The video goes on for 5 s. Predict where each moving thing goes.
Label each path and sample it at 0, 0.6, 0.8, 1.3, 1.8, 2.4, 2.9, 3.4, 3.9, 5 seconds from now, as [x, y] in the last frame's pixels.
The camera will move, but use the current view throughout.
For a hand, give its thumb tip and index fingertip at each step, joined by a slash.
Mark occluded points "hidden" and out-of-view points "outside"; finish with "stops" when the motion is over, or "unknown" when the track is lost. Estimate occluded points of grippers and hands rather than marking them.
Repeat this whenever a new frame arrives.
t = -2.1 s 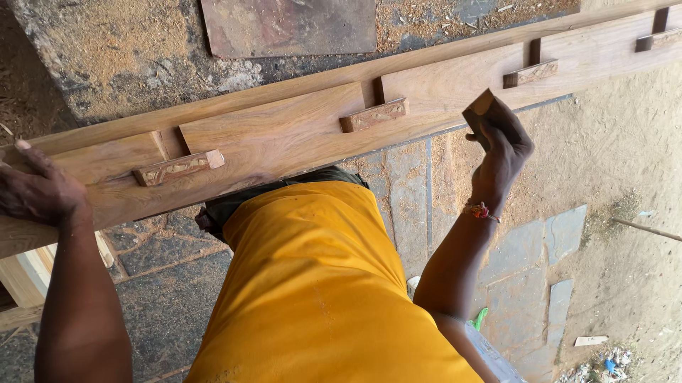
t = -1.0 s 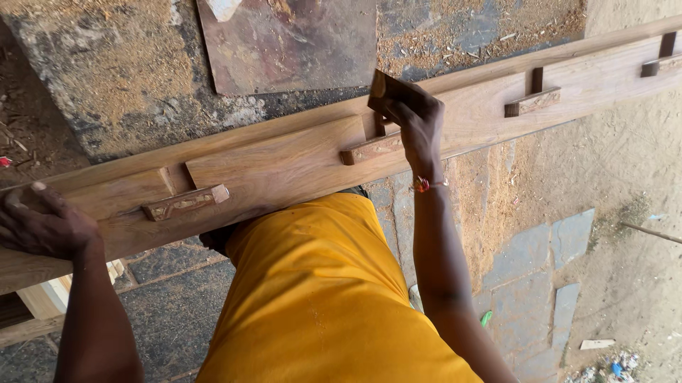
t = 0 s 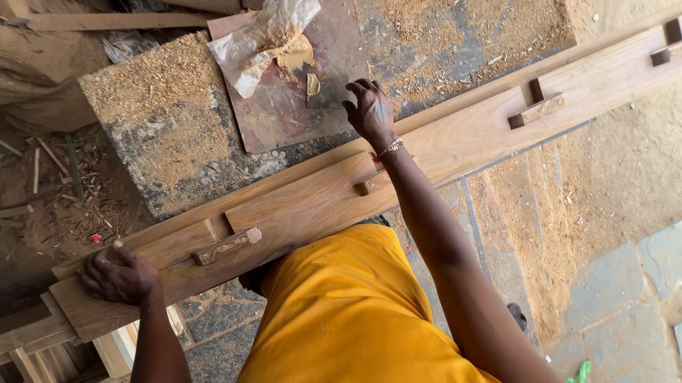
flat metal putty scraper: [326, 89] [321, 66] [300, 66] [309, 78] [333, 107] [390, 129] [431, 154] [424, 149] [428, 152] [355, 109]
crumpled clear plastic sheet: [261, 40] [261, 40] [261, 40] [261, 40] [261, 40] [261, 40] [284, 35] [290, 49] [289, 54] [292, 56]
left hand: [115, 244]/[107, 253] [129, 248]/[118, 255] [130, 248]/[119, 253] [134, 250]/[125, 254] [135, 246]/[125, 252] [220, 81]/[208, 85] [287, 87]/[286, 86] [334, 97]/[310, 58] [350, 87]/[326, 48] [263, 102]/[235, 108]
right hand: [343, 104]/[348, 86] [327, 71]/[330, 57] [317, 74]/[295, 58] [318, 87]/[318, 85] [348, 101]/[333, 110] [402, 134]/[399, 123] [439, 158]/[438, 151] [432, 154]/[428, 148] [435, 159]/[433, 151] [357, 88]/[356, 91]

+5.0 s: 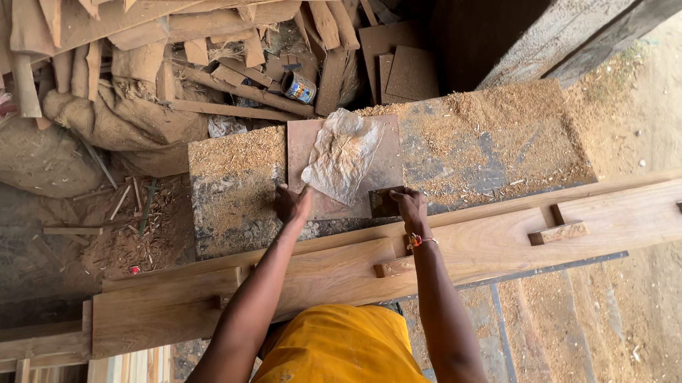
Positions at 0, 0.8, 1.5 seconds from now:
flat metal putty scraper: [385, 202] [371, 206] [180, 318]
square reddish-brown board: [344, 167] [248, 245] outside
crumpled clear plastic sheet: [342, 154] [238, 232] outside
left hand: [311, 184]/[287, 185] [185, 309]/[205, 314] outside
right hand: [389, 186]/[388, 188] [380, 200]/[381, 200] [180, 311]/[174, 305]

